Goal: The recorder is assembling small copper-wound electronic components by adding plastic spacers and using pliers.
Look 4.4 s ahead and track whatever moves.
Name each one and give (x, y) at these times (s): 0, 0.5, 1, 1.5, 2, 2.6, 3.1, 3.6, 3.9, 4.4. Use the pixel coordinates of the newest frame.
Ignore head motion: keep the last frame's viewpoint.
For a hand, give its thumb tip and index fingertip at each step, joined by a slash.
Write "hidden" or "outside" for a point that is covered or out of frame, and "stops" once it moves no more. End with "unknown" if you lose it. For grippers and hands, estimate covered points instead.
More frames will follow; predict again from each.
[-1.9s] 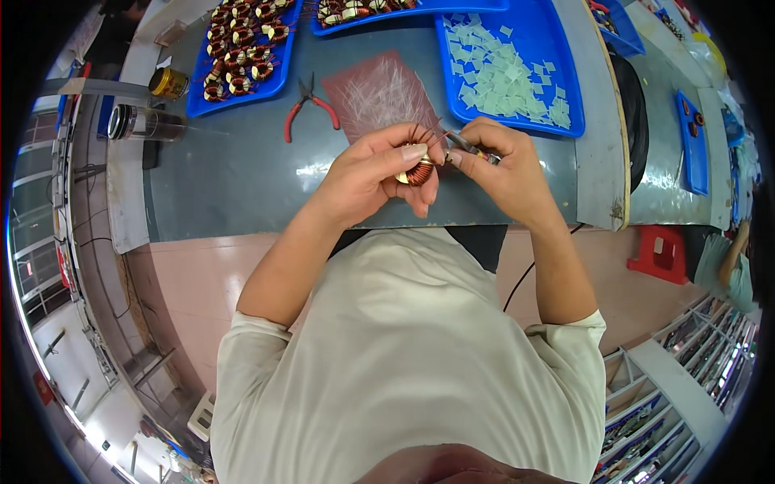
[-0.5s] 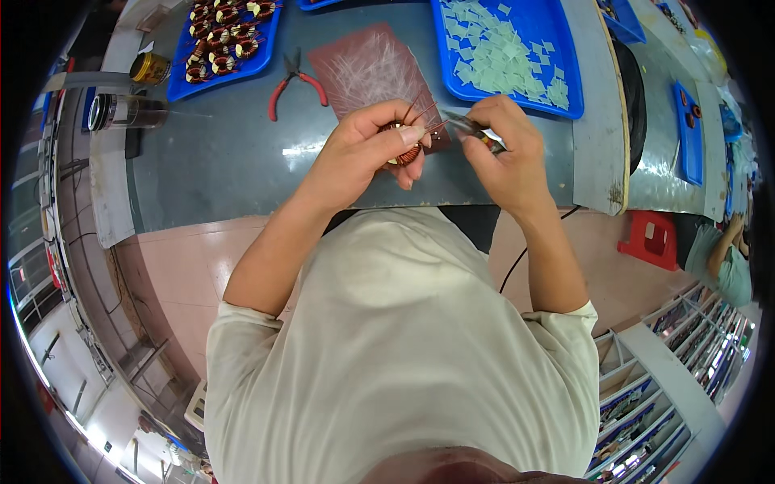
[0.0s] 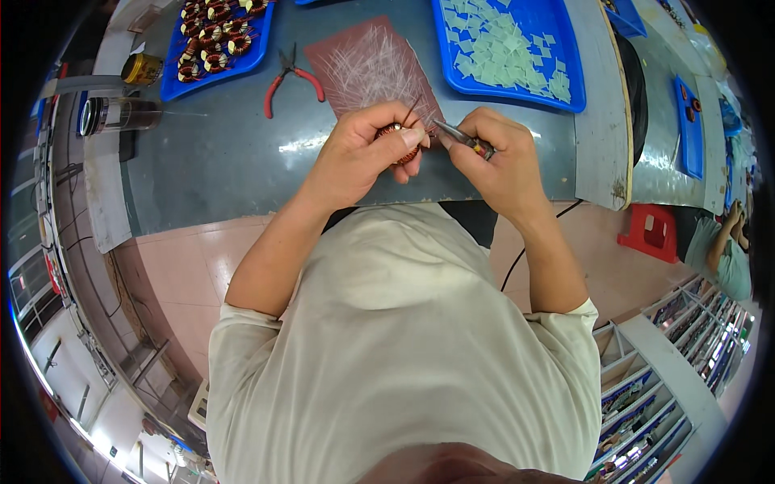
copper-wound toroidal coil: (400, 144) (400, 152) (404, 160) (405, 165) (412, 155) (370, 112) (410, 52) (388, 80) (396, 79) (360, 49)
needle-nose pliers with black and yellow handles: (465, 139) (474, 135) (470, 137) (467, 136) (478, 129) (494, 82) (438, 40) (423, 71) (431, 65) (442, 100)
left hand: (415, 131)/(420, 146) (419, 139)/(423, 155) (423, 153)/(422, 169) (427, 156)/(426, 173) (430, 149)/(436, 158) (382, 100)/(395, 105) (381, 27)/(414, 22) (348, 45)/(389, 54) (371, 69)/(379, 1) (390, 63)/(380, 17)
right hand: (455, 145)/(458, 137) (461, 137)/(465, 126) (458, 143)/(460, 132) (457, 141)/(465, 127) (480, 136)/(486, 124) (479, 89)/(487, 79) (390, 62)/(389, 38) (378, 92)/(373, 54) (387, 100)/(379, 76) (420, 113)/(408, 104)

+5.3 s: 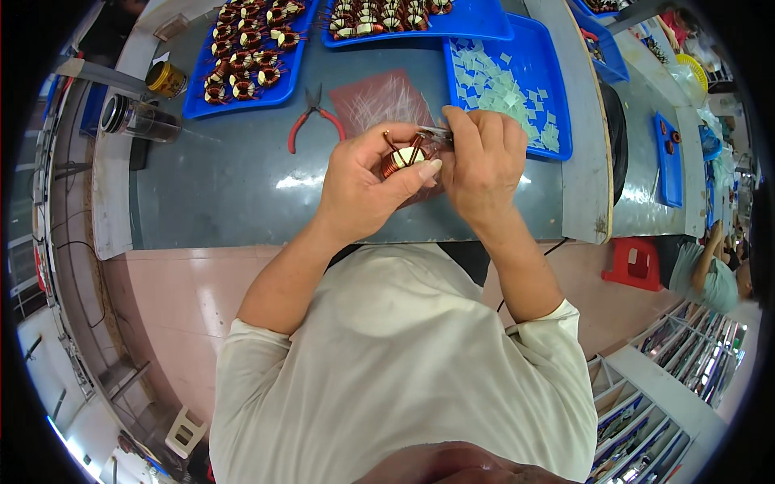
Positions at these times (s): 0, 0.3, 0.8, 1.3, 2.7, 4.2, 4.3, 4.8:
copper-wound toroidal coil: (403, 162) (403, 164) (404, 166) (402, 172) (389, 167) (391, 168) (385, 167) (390, 178)
needle-nose pliers with black and yellow handles: (446, 134) (444, 141) (445, 149) (440, 155) (447, 147) (429, 158) (445, 158) (436, 165)
left hand: (427, 166)/(426, 137) (424, 168)/(420, 142) (433, 177)/(430, 155) (431, 184)/(426, 169) (424, 174)/(416, 157) (424, 171)/(416, 166) (419, 174)/(416, 170) (423, 186)/(419, 176)
right hand: (451, 140)/(449, 111) (453, 149)/(447, 130) (447, 153)/(442, 139) (446, 166)/(441, 151) (442, 153)/(439, 138) (434, 168)/(433, 155) (440, 168)/(438, 152) (438, 175)/(437, 158)

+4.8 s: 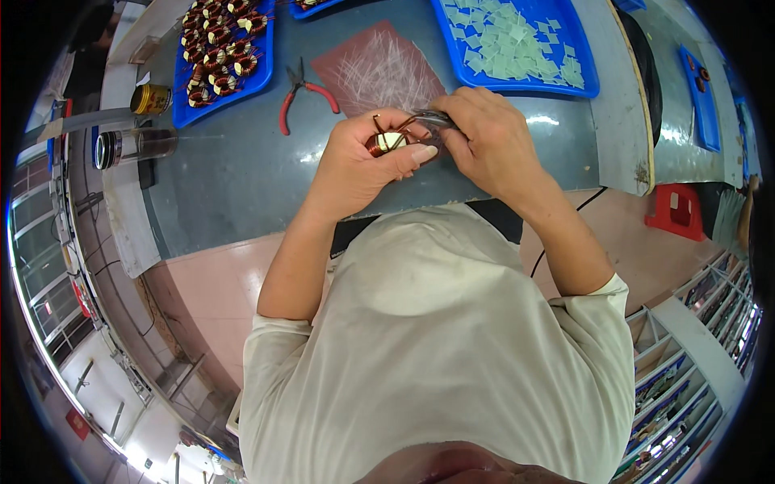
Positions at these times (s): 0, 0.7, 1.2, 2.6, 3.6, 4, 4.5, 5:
copper-wound toroidal coil: (387, 144) (382, 150) (381, 151) (386, 150) (393, 145) (390, 147) (398, 143) (404, 147)
needle-nose pliers with black and yellow handles: (441, 120) (451, 117) (440, 129) (439, 134) (444, 136) (451, 128) (447, 129) (455, 127)
left hand: (426, 147)/(421, 136) (419, 155)/(414, 140) (414, 162)/(422, 151) (413, 160)/(432, 160) (418, 158)/(433, 156) (422, 159)/(427, 156) (410, 139)/(434, 155) (443, 158)/(440, 148)
right hand: (446, 131)/(440, 111) (443, 129)/(439, 114) (447, 137)/(437, 112) (447, 141)/(441, 116) (449, 142)/(444, 119) (461, 136)/(453, 119) (451, 137)/(442, 112) (459, 139)/(454, 117)

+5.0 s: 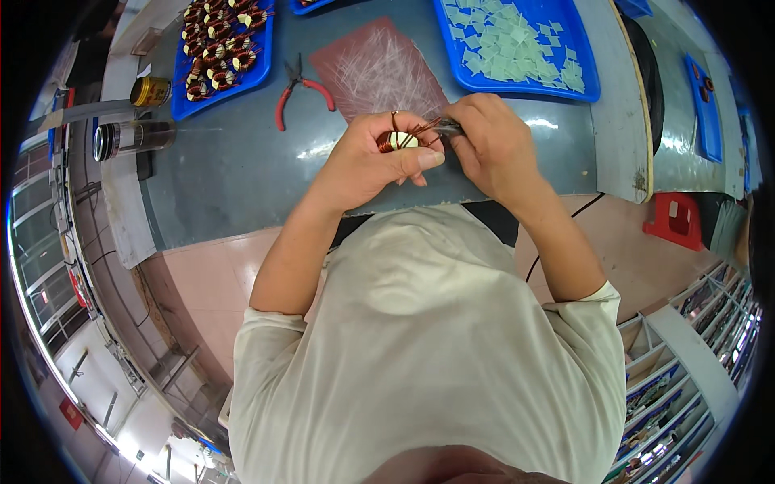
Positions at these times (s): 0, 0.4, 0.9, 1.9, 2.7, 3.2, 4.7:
copper-wound toroidal coil: (397, 144) (399, 141) (407, 128) (409, 127) (397, 123) (414, 109) (429, 141)
needle-nose pliers with black and yellow handles: (451, 126) (446, 130) (455, 129) (466, 100) (455, 92) (501, 113) (478, 135)
left hand: (436, 156)/(434, 146) (439, 156)/(433, 146) (441, 139)/(430, 124) (438, 134)/(437, 112) (409, 109)/(417, 113) (427, 98)/(442, 92) (450, 139)/(454, 132)
right hand: (454, 137)/(449, 115) (446, 143)/(451, 128) (447, 133)/(455, 125) (443, 107)/(444, 118) (428, 101)/(442, 104) (500, 120)/(491, 97) (474, 141)/(472, 130)

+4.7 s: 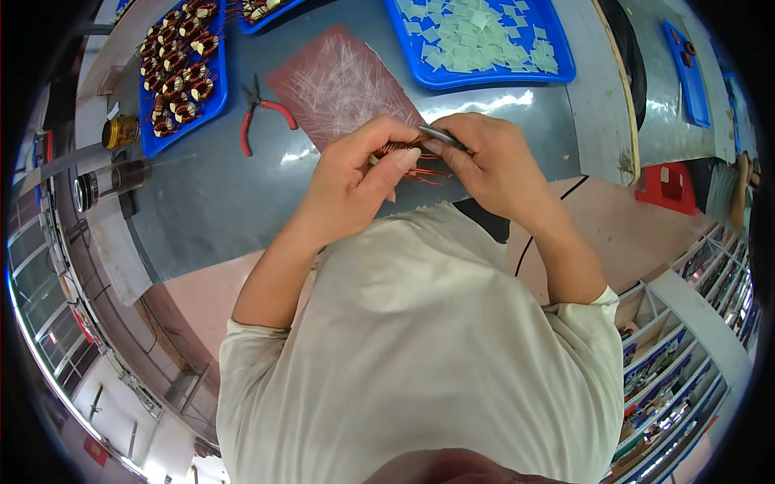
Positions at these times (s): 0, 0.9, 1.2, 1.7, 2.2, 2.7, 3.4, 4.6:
copper-wound toroidal coil: (394, 156) (393, 153) (389, 152) (378, 151) (380, 155) (381, 155) (384, 156) (394, 184)
needle-nose pliers with black and yellow handles: (447, 140) (426, 136) (421, 135) (420, 134) (425, 138) (427, 141) (438, 126) (419, 155)
left hand: (414, 152)/(419, 142) (403, 142)/(409, 142) (408, 148)/(424, 143) (402, 142)/(415, 136) (405, 149)/(412, 150) (404, 147)/(408, 151) (411, 171)/(420, 145) (383, 173)/(411, 148)
right hand: (443, 147)/(440, 136) (436, 143)/(433, 133) (436, 132)/(433, 120) (438, 132)/(431, 113) (438, 141)/(435, 133) (438, 146)/(436, 138) (438, 133)/(432, 126) (428, 133)/(408, 117)

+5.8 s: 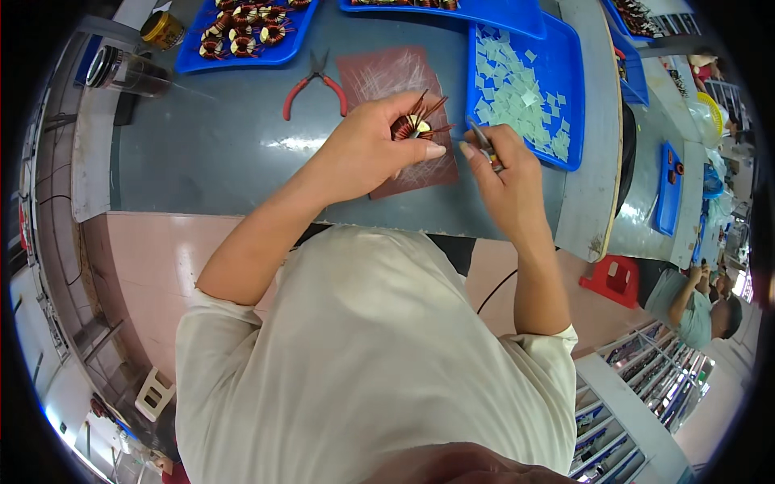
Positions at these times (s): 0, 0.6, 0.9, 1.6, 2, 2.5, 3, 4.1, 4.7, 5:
copper-wound toroidal coil: (411, 128) (413, 135) (419, 159) (413, 157) (411, 148) (419, 170) (414, 154) (416, 155) (431, 156) (439, 149)
needle-nose pliers with black and yellow handles: (486, 148) (478, 151) (479, 163) (464, 156) (469, 163) (469, 176) (460, 163) (470, 165) (466, 175) (491, 160)
left hand: (437, 150)/(436, 117) (442, 151)/(439, 135) (437, 170)/(437, 159) (437, 171)/(432, 164) (439, 158)/(434, 150) (442, 185)/(438, 174) (442, 163)/(437, 160) (443, 160)/(434, 167) (452, 167)/(441, 173) (458, 159)/(463, 152)
right hand: (469, 148)/(477, 139) (463, 156)/(469, 147) (470, 167)/(477, 160) (457, 163)/(463, 156) (464, 170)/(469, 153) (464, 184)/(466, 173) (451, 173)/(453, 167) (457, 171)/(464, 167) (454, 182)/(466, 189) (473, 164)/(476, 165)

